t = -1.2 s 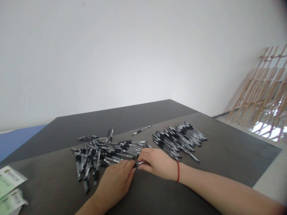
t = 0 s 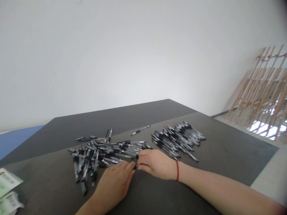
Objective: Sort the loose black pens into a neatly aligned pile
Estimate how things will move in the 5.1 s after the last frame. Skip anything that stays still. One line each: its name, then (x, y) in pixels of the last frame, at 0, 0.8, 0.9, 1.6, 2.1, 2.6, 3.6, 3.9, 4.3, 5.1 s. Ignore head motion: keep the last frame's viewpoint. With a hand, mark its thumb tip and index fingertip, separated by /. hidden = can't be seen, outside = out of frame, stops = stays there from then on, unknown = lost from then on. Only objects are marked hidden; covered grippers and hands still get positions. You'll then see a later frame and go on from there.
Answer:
clear pen cap with black clip: (142, 142) (142, 142) (142, 142) (142, 151) (140, 155) (141, 156) hidden hidden hidden hidden
left hand: (132, 171)/(135, 170) (133, 172)/(134, 171) (133, 171)/(134, 171) (129, 167)/(132, 166) (130, 167)/(133, 166) (131, 167)/(134, 164) (132, 171)/(135, 168) (134, 173)/(137, 170) (134, 173)/(137, 168) (134, 172)/(136, 165)
right hand: (138, 169)/(141, 168) (152, 144)/(153, 145) (146, 143)/(146, 144) (143, 152)/(142, 151) (141, 160)/(141, 156) (143, 157)/(145, 158) (139, 168)/(141, 167) (138, 167)/(142, 169) (140, 167)/(143, 168) (140, 172)/(142, 170)

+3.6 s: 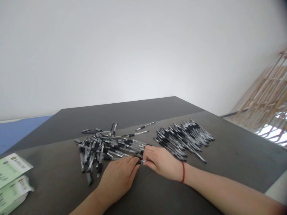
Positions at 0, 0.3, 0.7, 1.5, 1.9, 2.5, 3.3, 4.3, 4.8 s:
black gel pen: (139, 162) (142, 166) (141, 165) (141, 164) (139, 162) (131, 155) (138, 162) (155, 158) (165, 159)
clear pen cap with black clip: hidden hidden hidden hidden hidden (139, 158) (145, 160) hidden hidden
left hand: (136, 166)/(139, 163) (139, 168)/(140, 165) (138, 168)/(141, 163) (138, 168)/(141, 160) (136, 164)/(137, 157) (130, 158)/(133, 154) (132, 165)/(136, 162) (133, 165)/(135, 163) (130, 162)/(132, 161)
right hand: (143, 163)/(146, 163) (143, 162)/(146, 165) (144, 163)/(147, 163) (145, 167)/(147, 165) (145, 164)/(146, 161) (143, 160)/(145, 156) (145, 165)/(145, 161) (158, 142)/(155, 147) (158, 148)/(153, 142)

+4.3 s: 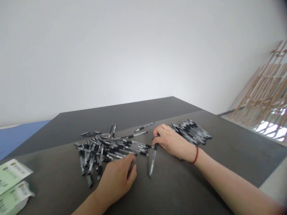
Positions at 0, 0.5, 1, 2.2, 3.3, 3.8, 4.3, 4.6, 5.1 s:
black gel pen: (154, 158) (164, 159) hidden hidden hidden hidden hidden hidden hidden
black gel pen: (144, 127) (144, 127) (144, 127) (137, 141) (138, 156) (162, 153) hidden hidden hidden
left hand: (132, 166)/(135, 164) (130, 163)/(132, 162) (129, 162)/(132, 161) (130, 157)/(131, 146) (134, 162)/(134, 164) (134, 161)/(135, 166) (135, 161)/(136, 165) (136, 161)/(136, 166) (136, 164)/(135, 169)
right hand: (156, 143)/(154, 147) (157, 148)/(152, 142) (162, 144)/(159, 134) (139, 139)/(139, 139) (141, 156)/(141, 154) (153, 143)/(151, 142) (159, 140)/(156, 131) (161, 138)/(158, 129) (157, 138)/(152, 132)

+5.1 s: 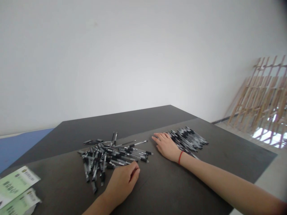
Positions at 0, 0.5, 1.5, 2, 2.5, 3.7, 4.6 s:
black gel pen: hidden (137, 161) (123, 157) (138, 170) (137, 168) (132, 166) (134, 166)
left hand: (137, 169)/(136, 175) (137, 171)/(136, 179) (123, 152)/(127, 155) (138, 173)/(137, 176) (137, 170)/(136, 173) (133, 167)/(130, 172) (135, 167)/(133, 170)
right hand: (156, 145)/(152, 139) (141, 156)/(143, 152) (134, 164)/(134, 169) (126, 147)/(127, 147) (130, 145)/(131, 146) (161, 150)/(162, 151) (151, 164)/(143, 160)

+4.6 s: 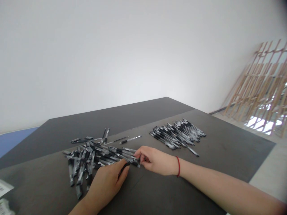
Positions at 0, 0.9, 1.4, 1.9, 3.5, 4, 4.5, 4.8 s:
right hand: (145, 163)/(135, 159) (142, 160)/(142, 158) (143, 155)/(144, 154) (143, 156)/(139, 156) unknown

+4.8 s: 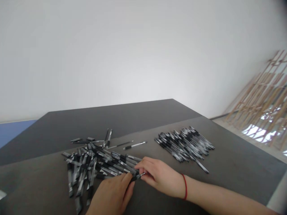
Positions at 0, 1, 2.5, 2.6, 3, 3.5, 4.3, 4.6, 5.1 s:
black gel pen: (134, 178) (135, 179) (137, 180) (137, 181) (138, 182) (138, 183) (134, 176) stops
clear pen cap with black clip: (91, 139) (91, 139) (91, 139) (91, 139) (91, 139) (91, 139) (137, 150) (150, 167) (148, 170)
right hand: (143, 178)/(135, 172) (140, 179)/(142, 179) (141, 183)/(142, 180) (140, 183)/(142, 181) (135, 157)/(134, 159) (98, 138)/(99, 138) (136, 151)/(135, 151) (152, 171)/(149, 170) (150, 173)/(147, 173)

